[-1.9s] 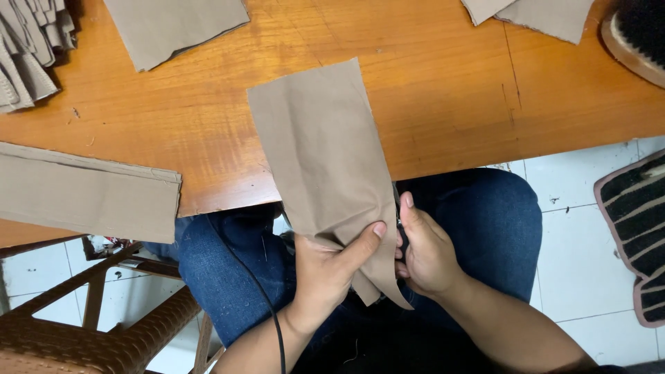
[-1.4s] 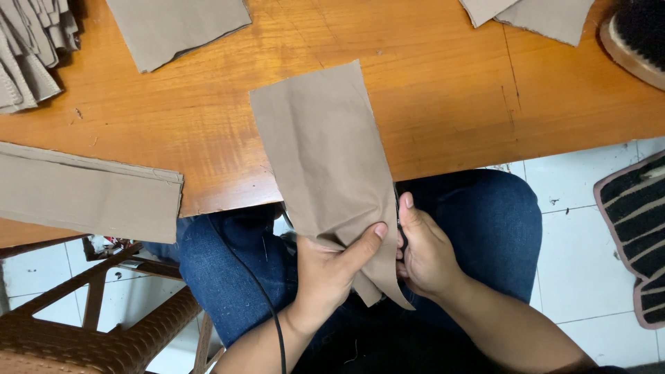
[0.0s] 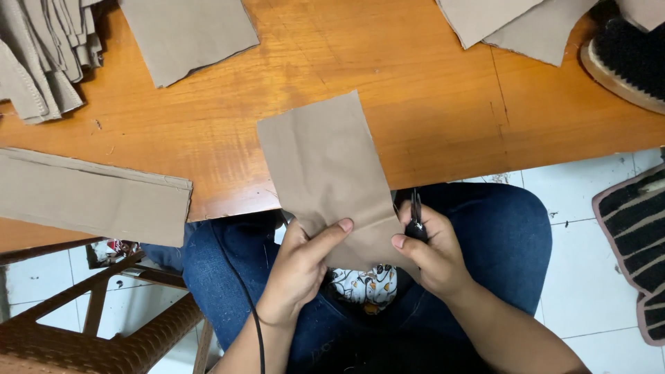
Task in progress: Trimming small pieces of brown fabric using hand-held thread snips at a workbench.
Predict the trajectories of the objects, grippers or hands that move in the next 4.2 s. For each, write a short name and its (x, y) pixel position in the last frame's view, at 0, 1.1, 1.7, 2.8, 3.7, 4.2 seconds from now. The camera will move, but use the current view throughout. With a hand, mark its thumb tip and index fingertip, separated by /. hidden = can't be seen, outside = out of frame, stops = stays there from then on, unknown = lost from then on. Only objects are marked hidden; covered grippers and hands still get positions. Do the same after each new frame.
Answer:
black thread snips: (416, 220) (394, 221) stops
left hand: (355, 218)/(352, 194) (370, 218)/(349, 187) (373, 220)/(354, 191) (374, 220)/(352, 187) (376, 223)/(357, 194) (368, 223)/(356, 196)
right hand: (394, 238)/(401, 232) (396, 225)/(370, 237) (397, 218)/(368, 228) (397, 213)/(367, 236) (403, 214)/(379, 238) (399, 210)/(368, 237)

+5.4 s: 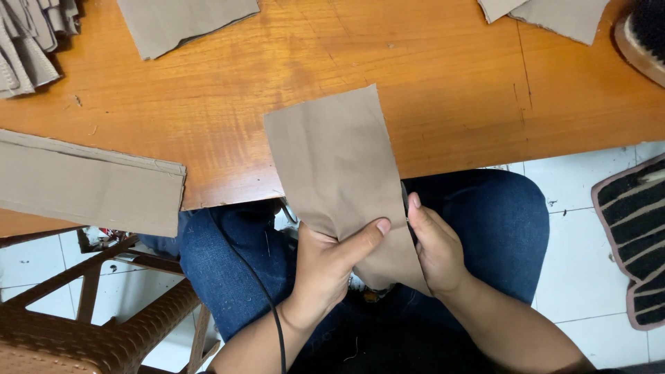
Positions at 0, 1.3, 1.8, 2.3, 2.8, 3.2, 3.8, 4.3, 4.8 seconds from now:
rectangular brown fabric piece: (342, 187) (346, 189) (347, 190) (349, 192) (348, 192) (355, 196) (358, 197) (360, 199) (363, 202)
black thread snips: (407, 212) (410, 210) (410, 209) (413, 210) (413, 216) (416, 211) (418, 211) stops
left hand: (386, 223)/(374, 191) (390, 230)/(378, 198) (391, 233)/(380, 201) (396, 236)/(385, 200) (394, 236)/(379, 197) (398, 240)/(389, 204) (401, 243)/(392, 204) (402, 245)/(393, 205) (405, 248)/(398, 211)
right hand: (414, 199)/(380, 210) (416, 193)/(375, 203) (417, 193)/(373, 203) (419, 191)/(380, 199) (417, 196)/(380, 206) (423, 194)/(384, 195) (425, 193)/(375, 195) (426, 193)/(388, 198) (431, 190)/(384, 195)

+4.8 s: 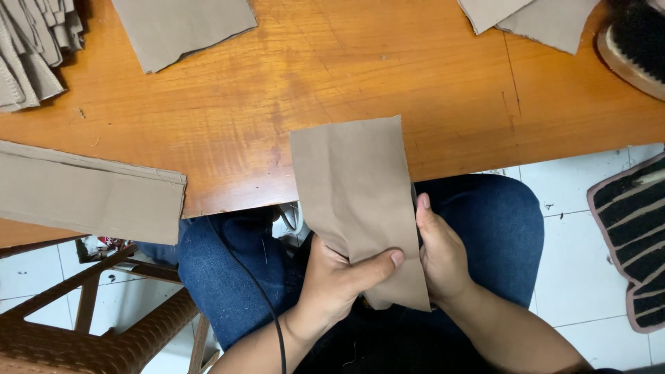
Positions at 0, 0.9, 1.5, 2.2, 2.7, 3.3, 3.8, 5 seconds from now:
rectangular brown fabric piece: (359, 209) (360, 211) (360, 216) (361, 222) (349, 219) (336, 211) (333, 224) (353, 243)
black thread snips: (417, 215) (419, 218) (418, 216) (417, 216) (414, 229) (405, 229) (403, 217) (519, 194)
left hand: (400, 253)/(393, 217) (400, 256)/(393, 223) (402, 260)/(398, 229) (401, 268)/(394, 235) (389, 263)/(380, 230) (346, 231)/(347, 189) (334, 218)/(325, 185) (357, 229)/(355, 236)
right hand: (425, 196)/(379, 202) (424, 194)/(386, 199) (425, 193)/(382, 200) (424, 193)/(384, 199) (419, 210)/(382, 211) (371, 242)/(368, 238) (384, 227)/(381, 232) (479, 177)/(473, 179)

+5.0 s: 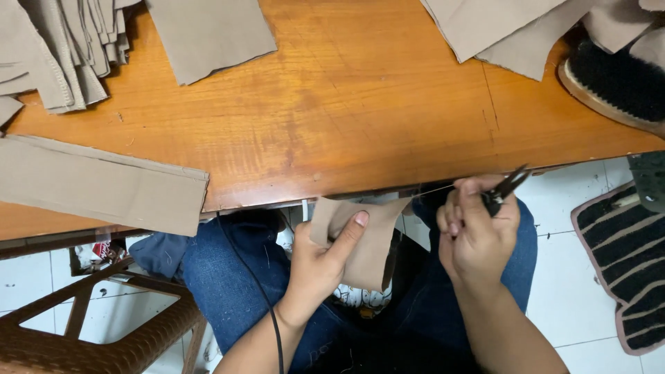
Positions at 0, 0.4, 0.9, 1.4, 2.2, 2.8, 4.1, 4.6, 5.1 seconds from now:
rectangular brown fabric piece: (359, 235) (348, 222) (359, 229) (326, 211) (342, 218) (343, 220) (346, 219) (352, 221) (355, 222)
black thread snips: (501, 191) (447, 199) (510, 186) (403, 224) (389, 238) (389, 238) (389, 228) (394, 228) (393, 221)
left hand: (362, 222)/(359, 230) (358, 202)/(353, 207) (361, 219)/(362, 206) (335, 205)/(322, 181) (364, 218)/(347, 207) (363, 220)/(346, 209) (367, 219)/(352, 207) (374, 224)/(359, 210) (377, 226)/(361, 211)
right hand: (467, 177)/(462, 179) (425, 201)/(408, 200) (477, 179)/(465, 185) (373, 230)/(377, 238) (394, 221)/(364, 237) (387, 246)/(383, 222) (393, 214)/(378, 262) (397, 216)/(389, 260) (399, 212)/(360, 215)

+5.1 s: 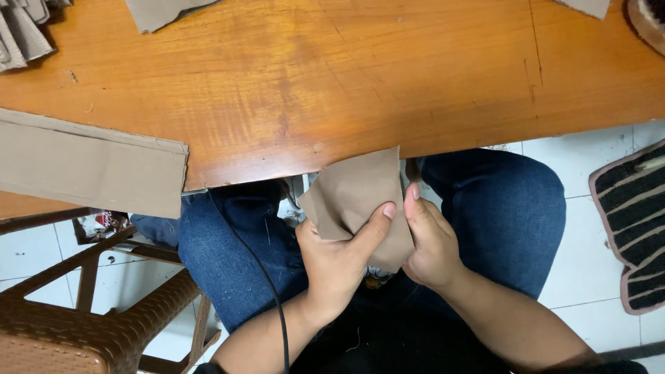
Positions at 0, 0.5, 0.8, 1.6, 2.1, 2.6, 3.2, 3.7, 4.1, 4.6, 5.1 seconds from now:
rectangular brown fabric piece: (362, 203) (368, 204) (373, 207) (374, 209) stops
black thread snips: (405, 197) (414, 206) (415, 206) (417, 184) (422, 200) (421, 200) (421, 188) (424, 198) stops
left hand: (388, 208)/(369, 189) (392, 210)/(366, 180) (395, 213)/(371, 185) stops
right hand: (412, 187)/(367, 190) (420, 183)/(378, 176) (424, 183)/(382, 175) (426, 180)/(370, 180) (435, 182)/(399, 184) (432, 182)/(398, 180) (436, 174)/(388, 175) (438, 179)/(399, 174) (437, 179)/(396, 178) (436, 178)/(394, 174) (438, 178)/(401, 176)

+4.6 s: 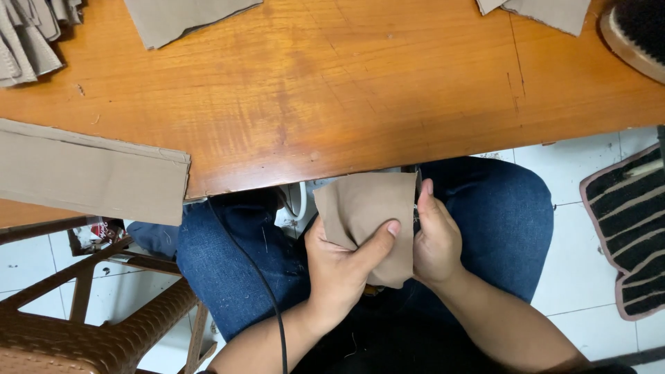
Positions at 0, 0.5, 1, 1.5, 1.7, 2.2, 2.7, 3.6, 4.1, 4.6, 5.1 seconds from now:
rectangular brown fabric piece: (371, 219) (370, 219) (370, 220) (358, 219) (355, 211) (362, 212) (355, 158) (288, 111) (288, 118) (292, 110) (306, 107)
black thread snips: (418, 204) (418, 203) (418, 200) (444, 189) (490, 175) (476, 200) (451, 188) (484, 185) (470, 186) (444, 221) (452, 205)
left hand: (391, 224)/(371, 195) (391, 223)/(367, 190) (392, 223)/(370, 193) (356, 207)/(356, 190) (354, 206)/(359, 200) (363, 203)/(332, 238) (430, 160)/(370, 69) (379, 134)/(315, 51) (379, 147)/(321, 63) (405, 171)/(408, 232) (425, 163)/(427, 177)
right hand: (429, 185)/(388, 181) (431, 185)/(396, 184) (430, 179)/(388, 177) (402, 194)/(408, 188) (476, 176)/(434, 186) (443, 216)/(424, 188) (415, 192)/(423, 213) (463, 175)/(435, 192) (433, 177)/(430, 178) (462, 196)/(424, 228) (472, 177)/(429, 207)

